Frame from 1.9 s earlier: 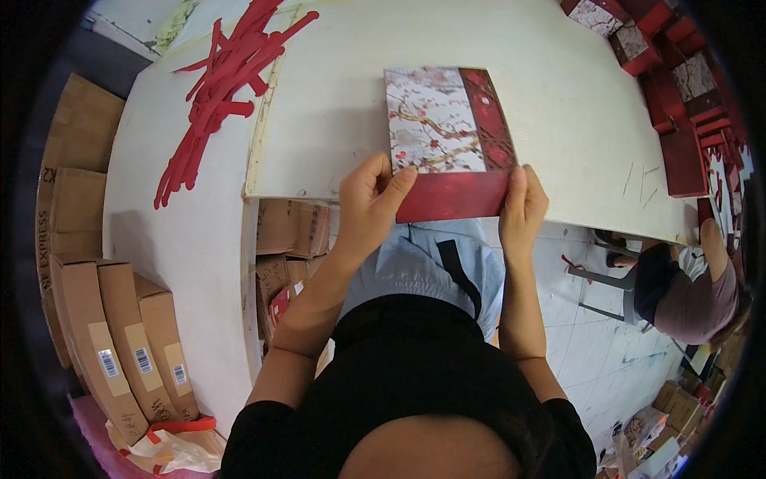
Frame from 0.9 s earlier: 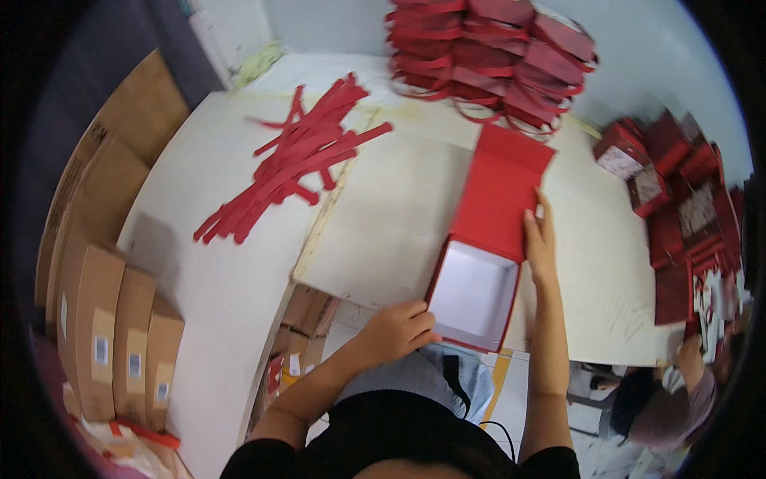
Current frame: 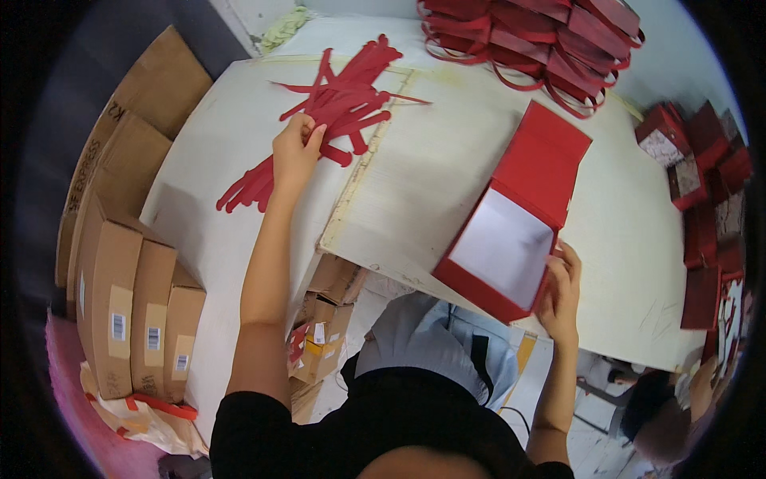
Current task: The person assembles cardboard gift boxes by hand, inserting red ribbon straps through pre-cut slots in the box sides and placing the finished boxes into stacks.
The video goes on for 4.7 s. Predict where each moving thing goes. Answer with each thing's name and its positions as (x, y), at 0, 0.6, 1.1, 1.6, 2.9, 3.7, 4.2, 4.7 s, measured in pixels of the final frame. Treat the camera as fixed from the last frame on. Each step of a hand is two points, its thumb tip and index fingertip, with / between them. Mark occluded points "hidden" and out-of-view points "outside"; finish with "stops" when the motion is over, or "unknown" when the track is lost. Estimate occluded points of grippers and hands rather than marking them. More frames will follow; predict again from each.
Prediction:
red gift box with blossom lid: (515, 222) (516, 227) (507, 226) (514, 228) (517, 237) (504, 225) (505, 224) (498, 224)
red ribbon strap: (329, 114) (515, 251) (543, 309) (562, 320) (520, 367) (515, 366) (504, 368) (500, 362)
left hand: (321, 127)/(316, 132) (493, 319)/(497, 309) (480, 325)/(487, 321) (472, 328)/(472, 323) (504, 330)/(497, 317) (493, 331)/(486, 320) (497, 335)/(488, 320) (490, 313)/(496, 305)
right hand: (548, 284)/(544, 260) (543, 275)/(539, 258) (565, 238)/(551, 209) (628, 292)/(613, 257) (526, 327)/(529, 320) (521, 325)/(525, 316) (511, 322)/(515, 320) (508, 320)/(516, 320)

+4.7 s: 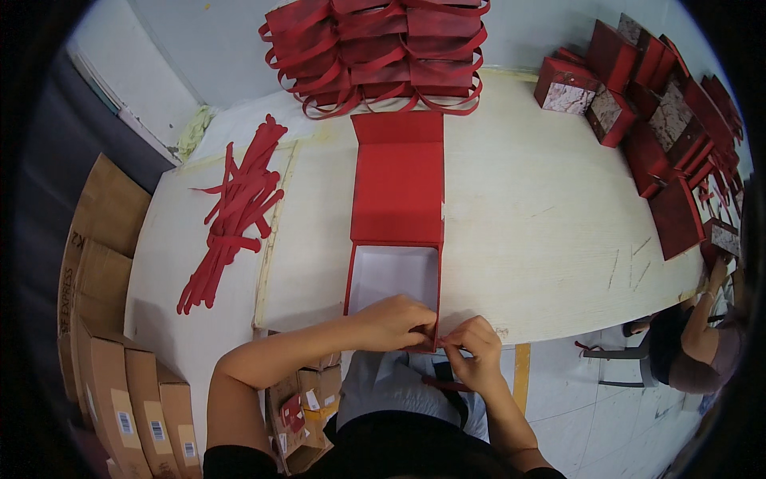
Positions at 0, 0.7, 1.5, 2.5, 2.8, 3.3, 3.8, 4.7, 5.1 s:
red gift box with blossom lid: (395, 257) (398, 262) (407, 267) (419, 281) (418, 278) (431, 272) (428, 274) (424, 275) (420, 277)
red ribbon strap: (449, 384) (451, 392) (528, 361) (449, 384) (402, 383) (408, 383) (410, 383) (409, 375) (428, 382)
left hand: (421, 342)/(425, 331) (416, 340)/(415, 332) (401, 358)/(408, 342) (418, 389)/(419, 392) (376, 359)/(379, 334) (397, 346)/(394, 340) stops
right hand: (446, 342)/(449, 340) (454, 352)/(454, 343) (526, 355)/(522, 345) (457, 361)/(472, 344) (436, 349)/(438, 342) (452, 342)/(459, 339) (449, 344)/(454, 340) (434, 349)/(433, 343) (426, 339)/(417, 331)

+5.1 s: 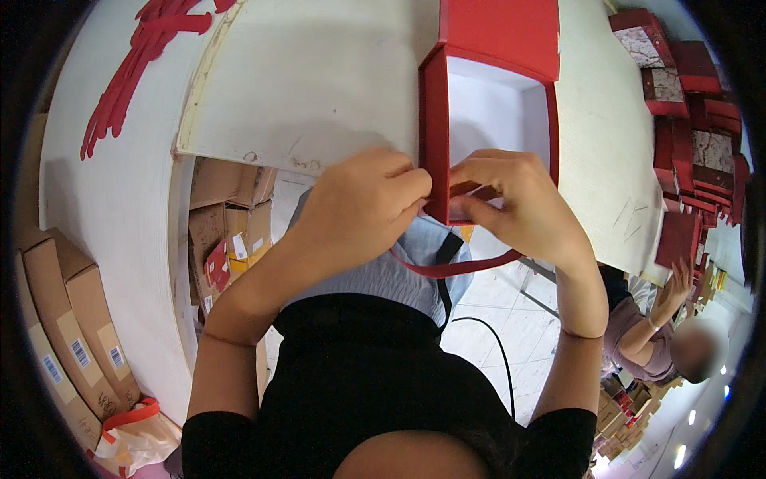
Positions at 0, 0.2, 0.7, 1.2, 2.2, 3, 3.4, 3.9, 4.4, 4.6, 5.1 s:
red gift box with blossom lid: (488, 114) (491, 107) (493, 105) (492, 104) (490, 110) (493, 171) (495, 142) hidden hidden hidden hidden
red ribbon strap: (455, 269) (457, 275) (459, 271) (460, 275) (435, 260) (430, 277) (444, 251) outside hidden hidden hidden
left hand: (413, 199)/(412, 193) (406, 200)/(406, 193) (426, 225)/(438, 190) (433, 226)/(433, 193) (387, 199)/(426, 188) (372, 183)/(375, 118) (445, 200)/(441, 110) unknown
right hand: (461, 204)/(450, 188) (448, 204)/(436, 191) (440, 196)/(444, 189) (445, 198)/(441, 191) (467, 170)/(459, 156) (607, 176)/(569, 165) (560, 192)/(549, 135) (545, 58)/(540, 46) (511, 53)/(512, 48) (546, 64)/(560, 56) (741, 213)/(723, 207)

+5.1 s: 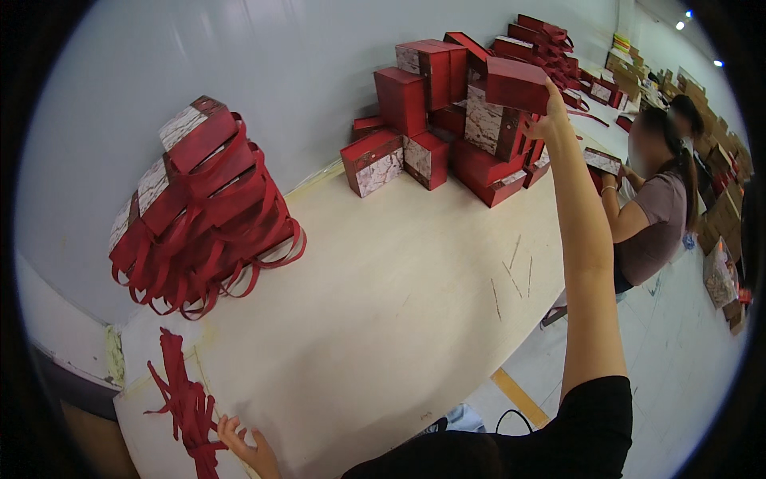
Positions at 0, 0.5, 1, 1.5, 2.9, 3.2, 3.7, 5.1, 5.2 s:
red gift box with blossom lid: (517, 84) (411, 221) (312, 404) (313, 405) (327, 414) (324, 419) (309, 376) (283, 379) (282, 379)
red gift box with blossom lid: (373, 162) (373, 162) (373, 162) (373, 162) (373, 162) (373, 162) (373, 162) (342, 238) (345, 289)
left hand: (253, 425)/(236, 417) (303, 415)/(288, 400) (331, 429)/(301, 413) (343, 436)/(325, 441) (340, 447)/(335, 458) (336, 451)/(329, 440) (353, 450)/(335, 454) (310, 450)/(300, 450) (307, 453)/(298, 452)
right hand: (551, 78)/(548, 104) (468, 261)/(490, 221) (371, 438)/(355, 442) (384, 406)/(395, 397) (387, 418)/(403, 417) (378, 419)/(384, 420) (306, 321)/(294, 311) (365, 240)/(368, 232) (363, 270)/(377, 258)

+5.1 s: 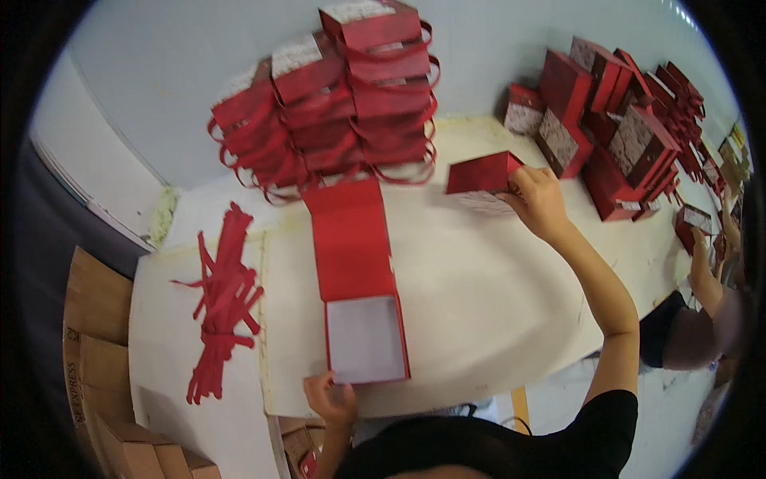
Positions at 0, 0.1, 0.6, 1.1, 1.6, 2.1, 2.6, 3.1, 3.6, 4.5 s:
red gift box with blossom lid: (485, 182) (474, 231) (483, 348) (526, 374) (535, 356) (492, 338) (485, 345) (497, 345) (465, 336) (492, 341)
left hand: (347, 380)/(337, 377) (346, 383)/(337, 379) (454, 359)/(447, 308) (483, 385)/(471, 337) (494, 391)/(483, 379) (469, 390)/(450, 387) (432, 375)/(422, 361) (454, 399)/(447, 383) (458, 392)/(418, 352) (443, 393)/(442, 378)
right hand: (507, 194)/(517, 187) (504, 220)/(523, 215) (474, 317)/(480, 298) (494, 356)/(495, 342) (564, 388)/(565, 385) (537, 371)/(535, 371) (487, 402)/(494, 399) (558, 354)/(573, 324) (519, 349)/(524, 346) (556, 350)/(544, 300)

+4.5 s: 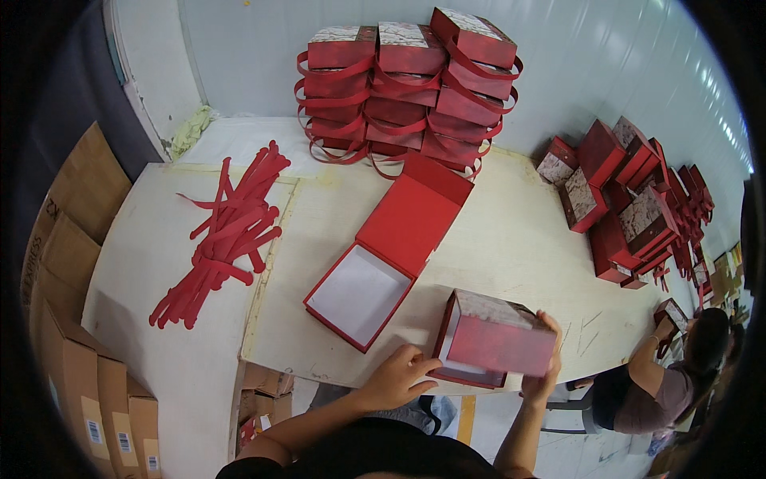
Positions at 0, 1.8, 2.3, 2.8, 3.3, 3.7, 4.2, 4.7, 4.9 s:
red gift box with blossom lid: (493, 339) (462, 292) stops
bunch of red ribbon straps: (231, 230) (231, 230) (231, 230) (238, 227) (171, 170) (170, 182) (200, 227) (220, 253) (223, 257)
left hand: (432, 381)/(435, 366) (243, 280)/(230, 256) (215, 248)/(190, 223) (227, 246)/(224, 222) (170, 174)/(161, 148) (175, 164)/(159, 139) (207, 198)/(206, 182) (218, 217)/(218, 207) (219, 229)/(217, 219)
right hand: (553, 351)/(544, 314) (513, 346)/(520, 336) (507, 345)/(509, 341) (503, 347)/(505, 344) (509, 349)/(511, 343) (511, 346)/(512, 341) (515, 343)/(518, 336) stops

